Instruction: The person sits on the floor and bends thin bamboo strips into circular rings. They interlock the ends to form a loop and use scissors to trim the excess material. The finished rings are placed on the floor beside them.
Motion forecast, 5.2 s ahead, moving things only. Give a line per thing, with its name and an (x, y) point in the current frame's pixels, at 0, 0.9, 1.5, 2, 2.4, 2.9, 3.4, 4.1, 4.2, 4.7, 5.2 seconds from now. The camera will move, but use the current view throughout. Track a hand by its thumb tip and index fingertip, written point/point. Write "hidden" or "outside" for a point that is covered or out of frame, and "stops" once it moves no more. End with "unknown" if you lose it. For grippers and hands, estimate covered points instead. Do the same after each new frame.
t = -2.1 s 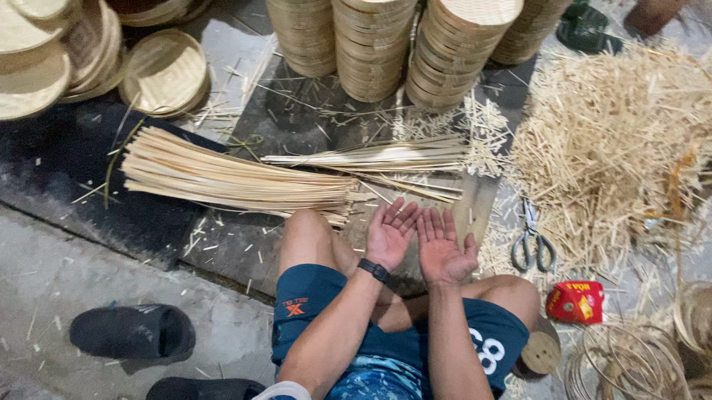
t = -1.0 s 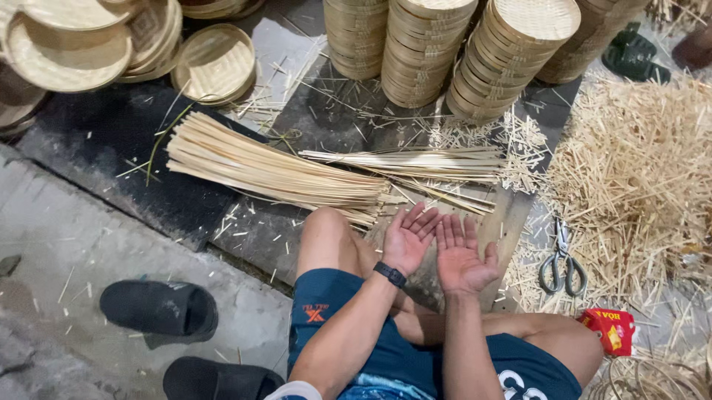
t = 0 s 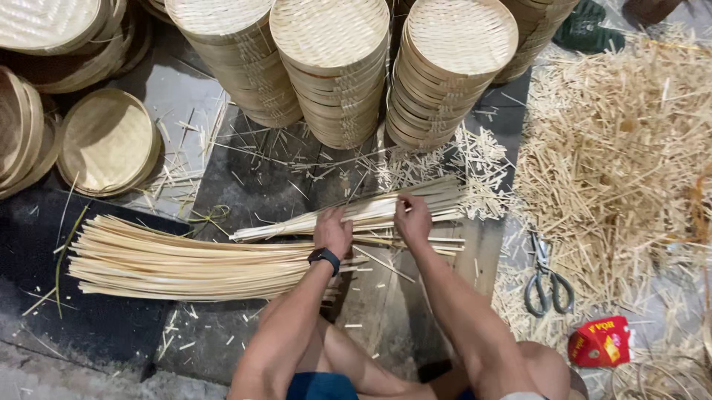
thin bamboo tying strip: hidden (461, 218) (504, 228) (548, 268) (603, 256) (540, 256) (451, 332) (435, 328) (437, 323) (429, 341) (432, 343)
left hand: (349, 221)/(345, 206) (423, 259)/(421, 241) (452, 335)/(457, 320) (462, 350)/(464, 340) (455, 342)/(453, 339) (454, 345)/(452, 338) (390, 355)/(392, 354) (418, 355)/(420, 346) (418, 353)/(420, 347) (418, 351)/(419, 346) (371, 375)/(371, 370)
right hand: (400, 203)/(402, 199) (473, 267)/(467, 260) (473, 329)/(468, 320) (470, 343)/(468, 341) (464, 340)/(462, 336) (462, 335)/(460, 334) (577, 302)/(575, 296) (429, 346)/(429, 344) (427, 343)/(428, 343) (432, 347)/(431, 346) (549, 284)/(546, 276)

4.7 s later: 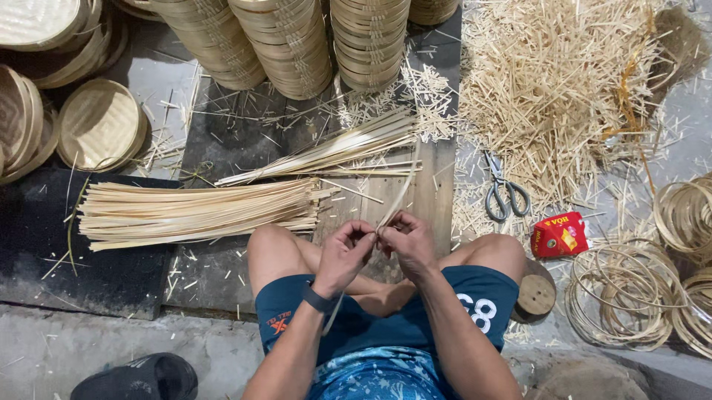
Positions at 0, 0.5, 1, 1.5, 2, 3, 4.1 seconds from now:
thin bamboo tying strip: (380, 226) (385, 231) (336, 246) (357, 246) (364, 264) (430, 244) (410, 233)
left hand: (372, 236)/(373, 233) (337, 265)/(337, 263) (339, 243)/(342, 241) (359, 227)/(363, 233) (369, 256)/(373, 259) (401, 213)/(404, 209) (268, 212)/(269, 211)
right hand: (382, 229)/(382, 229) (475, 164)/(472, 159) (480, 176)/(474, 186) (398, 225)/(371, 216) (371, 239)/(364, 240) (423, 191)/(413, 199) (401, 244)/(399, 234)

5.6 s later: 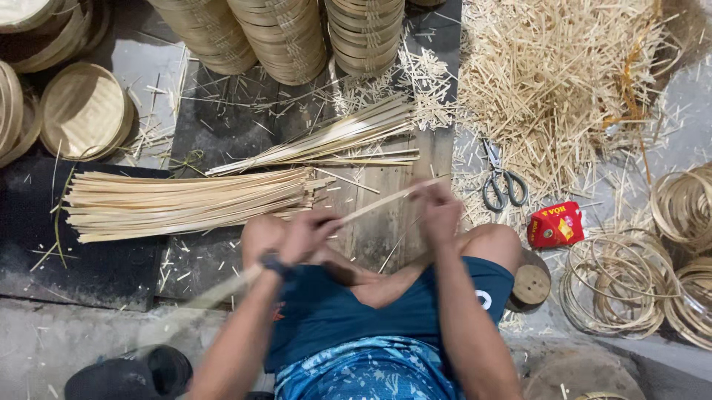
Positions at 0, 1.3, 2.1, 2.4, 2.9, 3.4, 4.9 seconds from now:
flat bamboo ring strip: (306, 236) (246, 247) (242, 246) (244, 244) (243, 249) (248, 191) (319, 186)
left hand: (341, 224)/(343, 217) (219, 226)/(218, 239) (245, 223)/(246, 234) (252, 221)/(255, 228) (261, 233)/(262, 239) (188, 208)/(200, 209) (308, 215)/(319, 212)
right hand: (424, 183)/(421, 180) (276, 207)/(288, 215) (267, 225)/(237, 232) (258, 224)/(250, 226) (262, 233)/(257, 225) (320, 177)/(318, 184) (329, 214)/(334, 215)

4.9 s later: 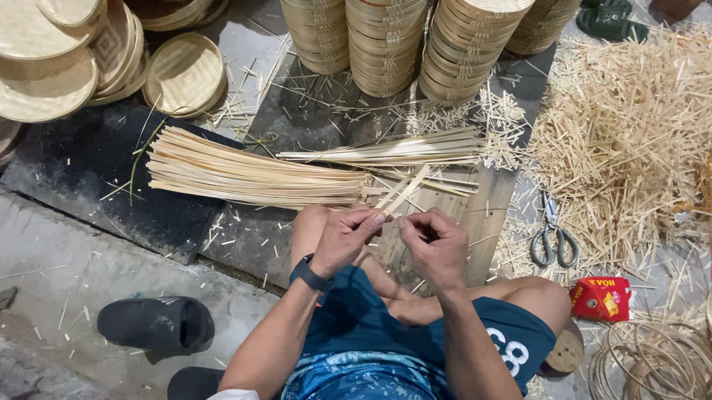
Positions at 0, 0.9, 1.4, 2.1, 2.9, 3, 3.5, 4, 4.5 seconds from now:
flat bamboo ring strip: (398, 194) (391, 205) (448, 246) (393, 234) (406, 217) (387, 235) (430, 218) (443, 221) (462, 226)
left hand: (380, 218)/(388, 219) (396, 235)/(402, 230) (415, 261)/(422, 268) (402, 226)/(405, 231) (403, 246)/(416, 244) (403, 228)/(407, 229) (405, 243)/(415, 237) (411, 233)/(414, 222) (420, 237)/(422, 223)
right hand: (402, 222)/(405, 225) (410, 228)/(413, 221) (415, 236)/(421, 227) (414, 250)/(409, 242) (413, 250)/(410, 245) (416, 255)/(413, 250) (416, 234)/(409, 233) (433, 232)/(430, 240) (425, 224)/(416, 218)

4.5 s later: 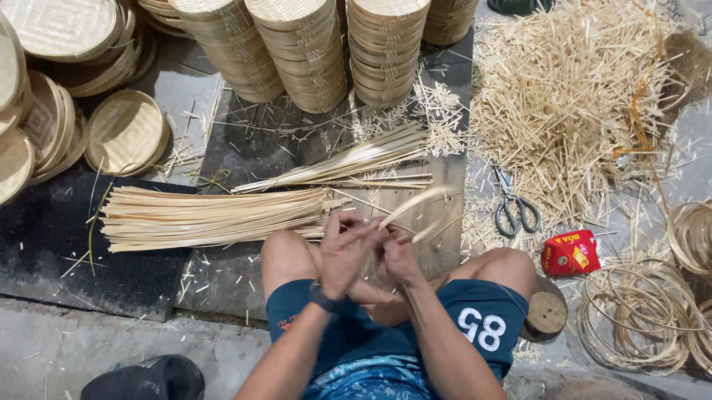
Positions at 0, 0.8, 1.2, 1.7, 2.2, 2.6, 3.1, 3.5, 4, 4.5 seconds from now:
thin bamboo tying strip: hidden (344, 321) (360, 335) (356, 308) (352, 284) (356, 289) (351, 304) (456, 342) (425, 248) (405, 277)
flat bamboo ring strip: (414, 216) (359, 263) (369, 274) (381, 238) (364, 257) (365, 261) (361, 267) (301, 214) (375, 234) (374, 232)
left hand: (376, 236)/(374, 222) (374, 236)/(379, 235) (372, 227)/(376, 237) (353, 221)/(352, 213) (347, 239)/(349, 230) (345, 241)/(345, 231) (347, 252)/(349, 246) (324, 265)/(336, 251) (331, 205)/(337, 207) (327, 203)/(338, 214)
right hand: (381, 222)/(371, 219) (387, 229)/(388, 224) (384, 236)/(384, 227) (409, 224)/(403, 226) (357, 272)/(367, 284) (364, 294)/(368, 307) (359, 302)/(371, 318) (435, 252)/(441, 261) (449, 217)/(444, 218) (427, 207)/(411, 212)

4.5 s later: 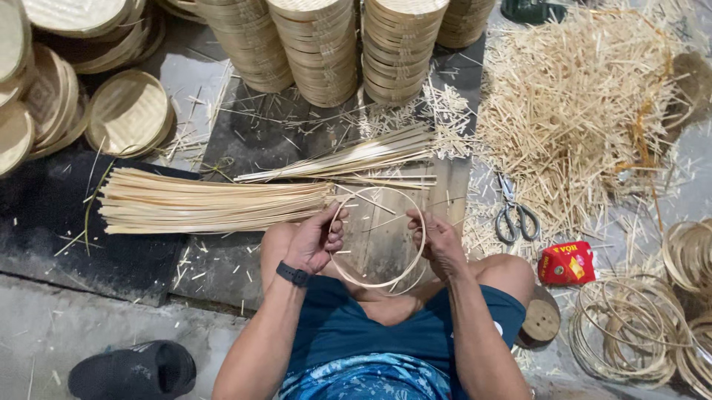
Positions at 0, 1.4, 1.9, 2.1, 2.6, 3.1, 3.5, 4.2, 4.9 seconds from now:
flat bamboo ring strip: hidden hidden hidden (254, 196) (262, 208) (369, 228) (300, 265) (297, 263) (314, 277)
left hand: (332, 205)/(343, 216) (266, 217)/(267, 202) (258, 214)/(260, 209) (265, 206)/(269, 193) (290, 210)/(296, 199) (241, 256)/(243, 258) (185, 222)/(181, 212) (303, 238)/(303, 247) (309, 237)/(318, 245)
right hand: (431, 215)/(414, 218) (416, 141)/(402, 148) (389, 239)/(383, 242) (388, 235)/(382, 239) (376, 218)/(374, 210) (481, 196)/(499, 192) (405, 192)/(409, 179) (324, 249)/(303, 247) (322, 237)/(311, 235)

